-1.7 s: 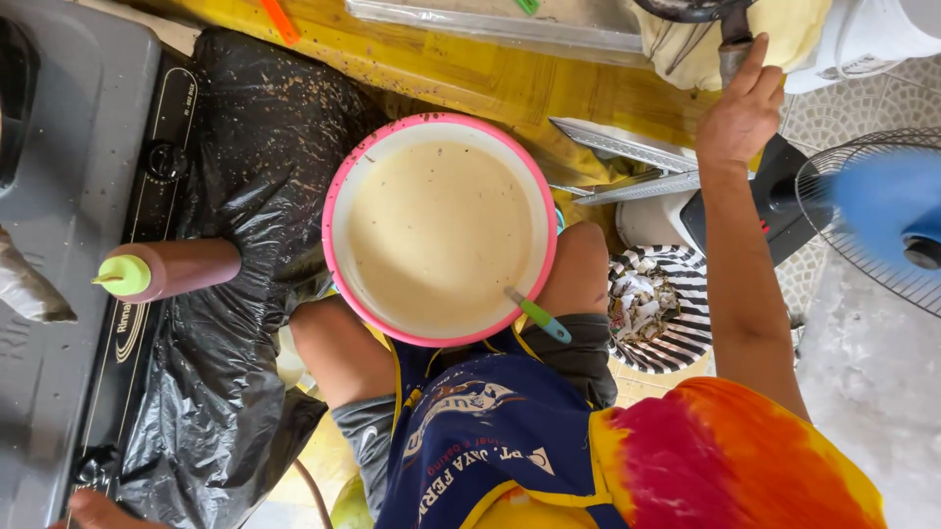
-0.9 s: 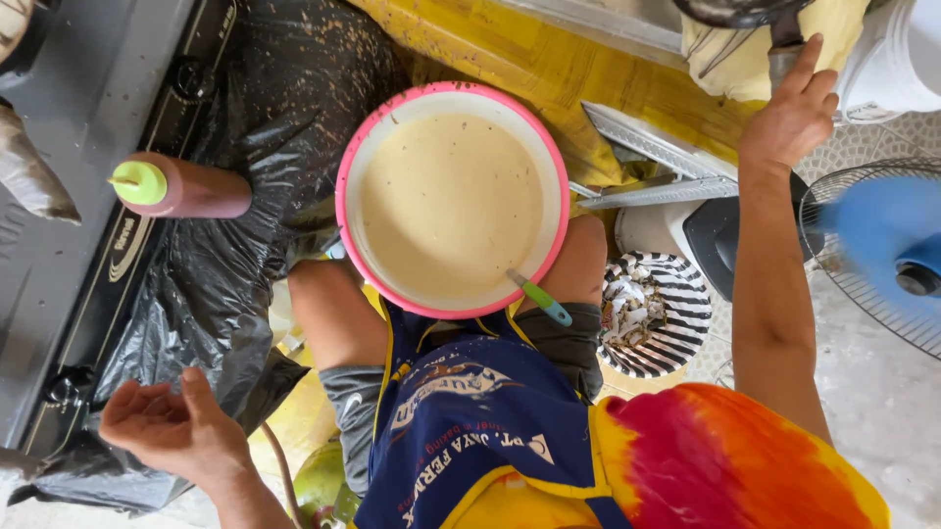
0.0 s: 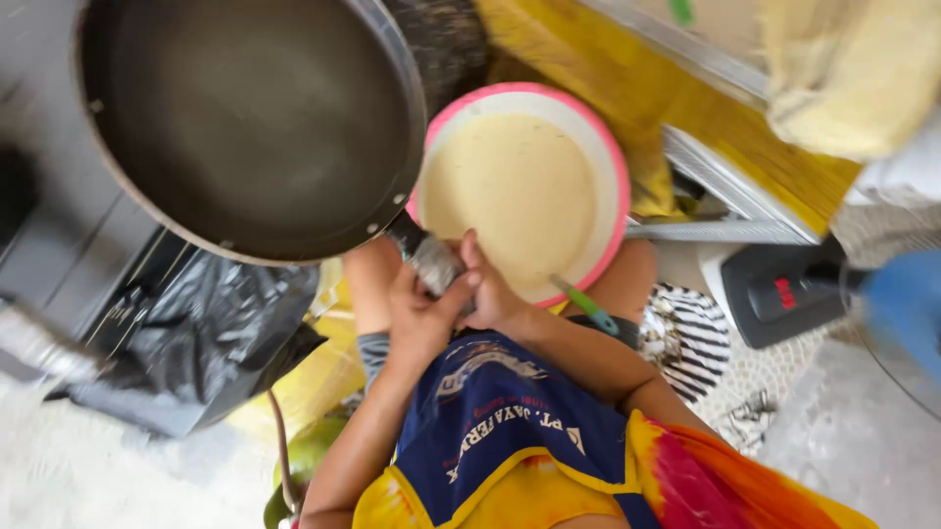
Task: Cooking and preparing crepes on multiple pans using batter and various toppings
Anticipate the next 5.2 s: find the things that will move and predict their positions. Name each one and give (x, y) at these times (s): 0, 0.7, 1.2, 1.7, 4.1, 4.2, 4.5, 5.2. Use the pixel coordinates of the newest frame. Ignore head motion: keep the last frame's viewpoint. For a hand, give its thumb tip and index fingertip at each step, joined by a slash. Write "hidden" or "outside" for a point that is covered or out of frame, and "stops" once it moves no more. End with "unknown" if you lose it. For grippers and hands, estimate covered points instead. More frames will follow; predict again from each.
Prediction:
black frying pan with wrapped handle: (253, 118) (332, 227) (529, 223) (329, 154) outside outside outside (434, 207)
chocolate sauce squeeze bottle with green cap: (356, 153) (438, 194) (612, 321) (525, 169) (271, 118) stops
metal ladle with green handle: (582, 301) (582, 301) (582, 301) (582, 301) (582, 301) (582, 301) (582, 301) (577, 246)
left hand: (477, 271)/(451, 245) (376, 350)/(361, 366) (495, 332)/(482, 333) (380, 330)/(370, 323) outside outside (569, 120)/(532, 98) (402, 310)/(378, 330)
right hand: (465, 229)/(428, 261) (422, 186)/(440, 120) (571, 327)/(599, 271) (497, 189)/(529, 119) (899, 9)/outside (831, 58)/(903, 25) (695, 201)/(724, 172) (617, 275)/(614, 277)

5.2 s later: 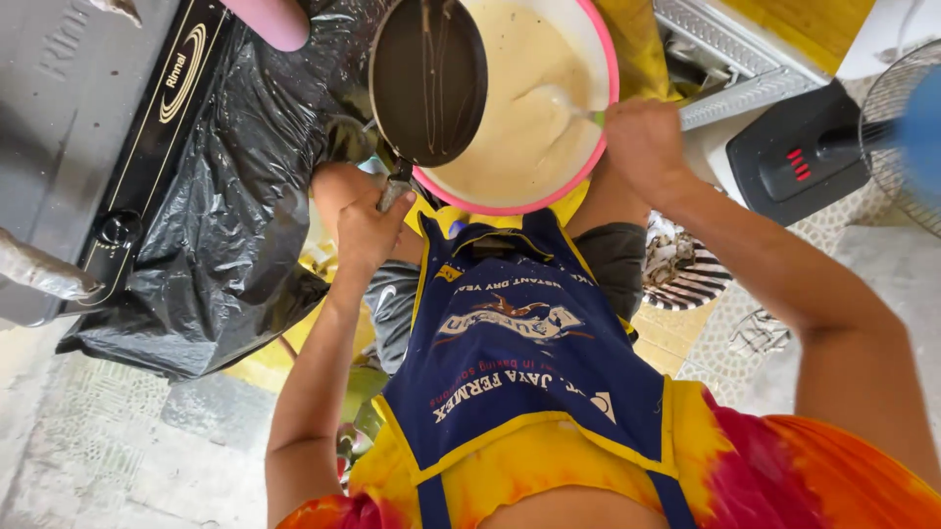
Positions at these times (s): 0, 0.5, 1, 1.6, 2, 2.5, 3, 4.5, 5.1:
black frying pan with wrapped handle: (428, 81) (466, 62) (418, 36) (485, 20) (530, 71) (529, 64) (513, 84) outside outside
black frying pan with wrapped handle: (118, 9) (118, 9) (118, 9) (118, 9) (118, 9) (118, 9) (118, 9) outside outside
metal ladle with green handle: (579, 113) (589, 99) (555, 25) (529, 86) (571, 72) (588, 64) (576, 158) (573, 202) (573, 202)
left hand: (412, 197)/(391, 222) (431, 149)/(420, 173) (399, 129)/(410, 159) (458, 123)/(469, 152) (487, 171)/(473, 189) (478, 185)/(472, 199) (395, 175)/(397, 160) outside outside
right hand: (624, 131)/(622, 133) (674, 142)/(668, 106) (636, 98)/(630, 51) (605, 144)/(601, 106) (628, 144)/(636, 111) (638, 140)/(653, 106) (614, 196)/(627, 188) outside (694, 39)/(646, 31)

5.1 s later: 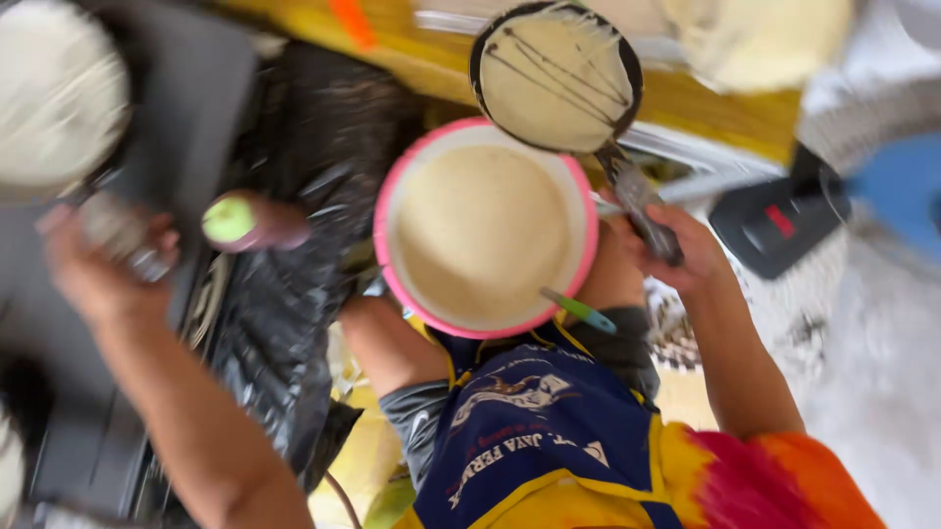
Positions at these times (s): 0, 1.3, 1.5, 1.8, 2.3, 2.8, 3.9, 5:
black frying pan with wrapped handle: (44, 100) (125, 273) stops
black frying pan with wrapped handle: (556, 79) (240, 205) (57, 405) (92, 438) (476, 276) (497, 242) (398, 289) (428, 250)
chocolate sauce squeeze bottle with green cap: (257, 223) (257, 223) (257, 223) (249, 206) (554, 270) (627, 310) (253, 250) (253, 250)
metal ladle with green handle: (576, 309) (576, 309) (576, 309) (576, 309) (576, 309) (576, 309) (558, 300) (527, 216)
left hand: (62, 223)/(125, 213) (469, 314)/(427, 289) (341, 436)/(325, 433) (295, 477)/(301, 489) (474, 365)/(470, 381) (491, 347)/(486, 359) (422, 385)/(416, 407) (422, 311)/(424, 331)
right hand: (653, 208)/(608, 192) (464, 278)/(446, 315) (345, 278)/(348, 269) (240, 234)/(252, 162) (527, 299)/(540, 242) (584, 325)/(606, 268) (548, 341)/(563, 317) (613, 276)/(595, 252)

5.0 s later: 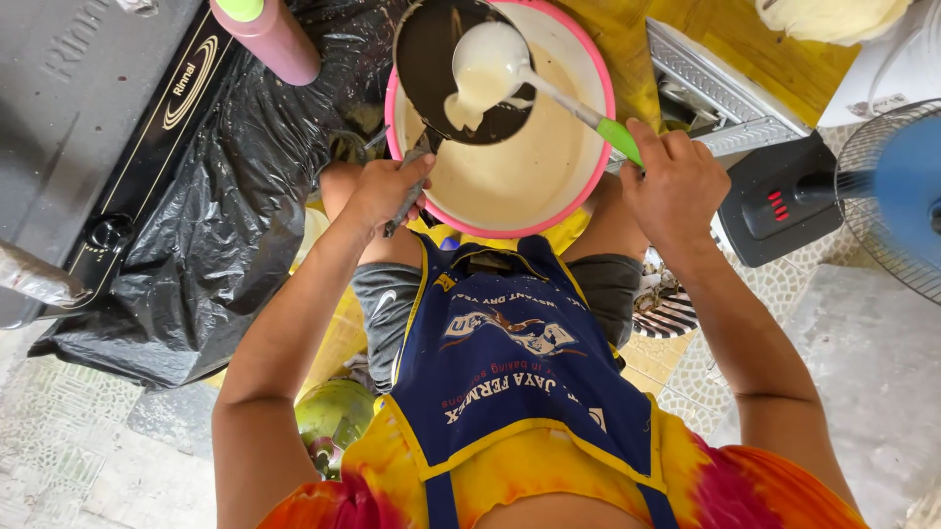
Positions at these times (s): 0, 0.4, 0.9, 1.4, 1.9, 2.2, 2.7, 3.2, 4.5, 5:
black frying pan with wrapped handle: (465, 71) (454, 70) (528, 76) (541, 105) (552, 101) (494, 74) (511, 130) (481, 97) outside hidden
black frying pan with wrapped handle: (37, 276) (37, 276) (37, 276) (37, 276) (37, 276) (37, 276) (37, 276) (37, 276) outside outside
metal ladle with green handle: (562, 100) (555, 59) (560, 108) (622, 101) (626, 112) (642, 122) (564, 198) hidden (587, 221) (587, 221)
left hand: (432, 159)/(427, 187) (431, 191)/(443, 212) (482, 146)/(482, 181) (488, 207)/(475, 221) (494, 213)/(486, 229) (443, 197)/(418, 201) (428, 212)/(421, 220) (451, 216)/(436, 225) outside (254, 189)/(203, 178)
right hand: (641, 160)/(634, 122) (629, 129)/(628, 86) (626, 170)/(630, 138) (662, 175)/(678, 147) (674, 191)/(691, 161) (677, 185)/(690, 164) (598, 221)/(593, 211) (498, 227)/(511, 195) (711, 128)/(669, 91) (802, 86)/(868, 27)

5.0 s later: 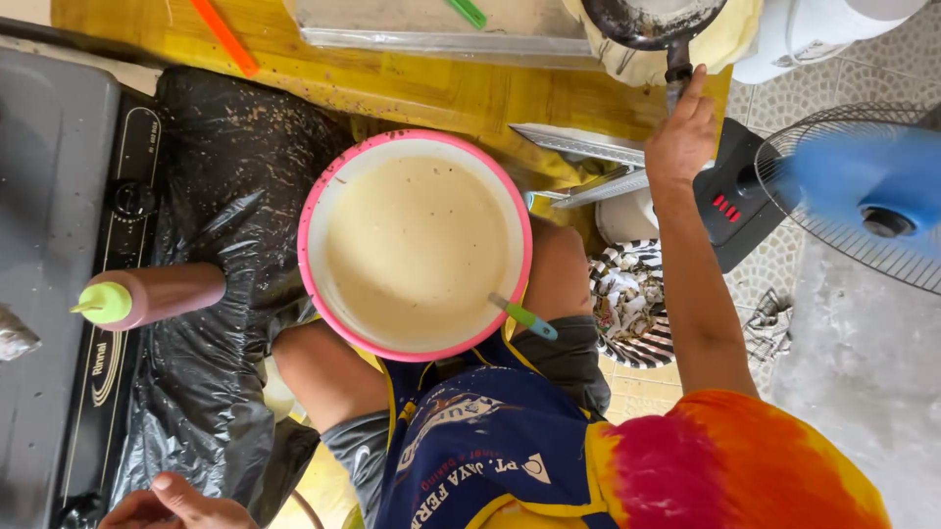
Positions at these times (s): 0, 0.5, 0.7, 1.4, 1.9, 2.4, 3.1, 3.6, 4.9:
black frying pan with wrapped handle: (654, 15) (511, 40) (5, 308) (79, 496) (369, 345) (342, 353) (58, 500) (332, 342) (299, 320)
chocolate sauce squeeze bottle with green cap: (154, 294) (154, 294) (160, 292) (183, 286) (468, 300) (497, 306) (281, 313) (141, 318) (141, 318)
metal ladle with green handle: (520, 314) (520, 314) (520, 314) (520, 314) (520, 314) (520, 314) (508, 292) (499, 275) (373, 260)
left hand: (160, 485)/(114, 490) (335, 364)/(342, 360) (370, 391)/(314, 349) (269, 513)/outside (413, 400)/(413, 416) (397, 417)/(393, 438) outside/(284, 524) (375, 403)/(368, 427) (335, 379)/(365, 388)
right hand: (678, 123)/(708, 69) (540, 160)/(521, 152) (366, 321)/(332, 350) (159, 294)/(168, 234) (458, 338)/(469, 276) (466, 328)/(487, 271) (231, 316)/(216, 273) (521, 280)/(527, 287) (478, 284)/(448, 270)

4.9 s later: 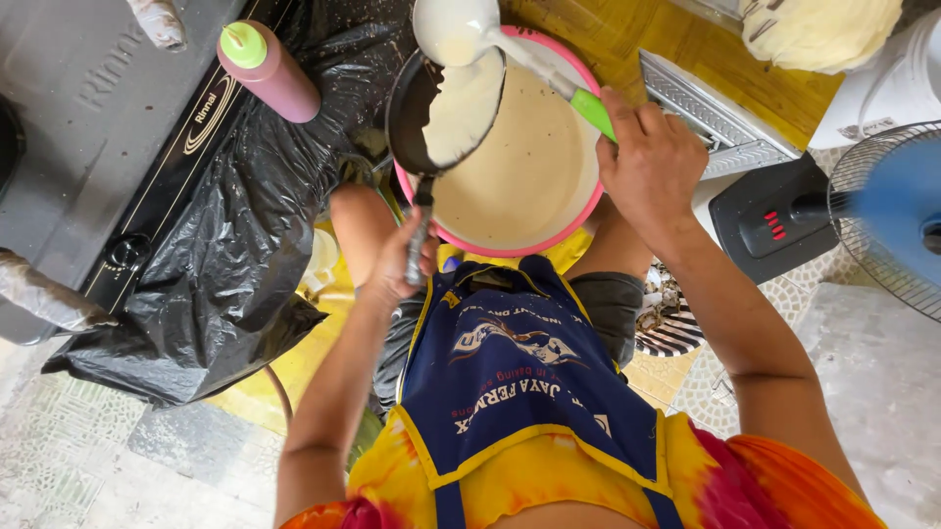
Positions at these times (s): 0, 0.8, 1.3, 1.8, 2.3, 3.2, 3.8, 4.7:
black frying pan with wrapped handle: (156, 22) (156, 22) (156, 22) (156, 22) (156, 22) (156, 22) outside outside
black frying pan with wrapped handle: (445, 106) (517, 140) (544, 119) (535, 123) (516, 136) (518, 145) (478, 123) outside
metal ladle with green handle: (538, 69) (575, 128) (604, 121) (629, 84) (575, 213) hidden hidden (562, 217)
left hand: (419, 208)/(436, 233) (480, 201)/(466, 224) (492, 241)/(482, 251) (475, 228)/(464, 244) (431, 215)/(418, 226) (492, 253)/(489, 265) (455, 237)/(440, 254) outside
right hand: (615, 131)/(607, 95) (630, 187)/(637, 156) (659, 190)/(671, 159) (661, 165)/(681, 139) (604, 241)/(605, 224) (193, 74)/(243, 63) outside/(133, 10) (626, 95)/(586, 84)

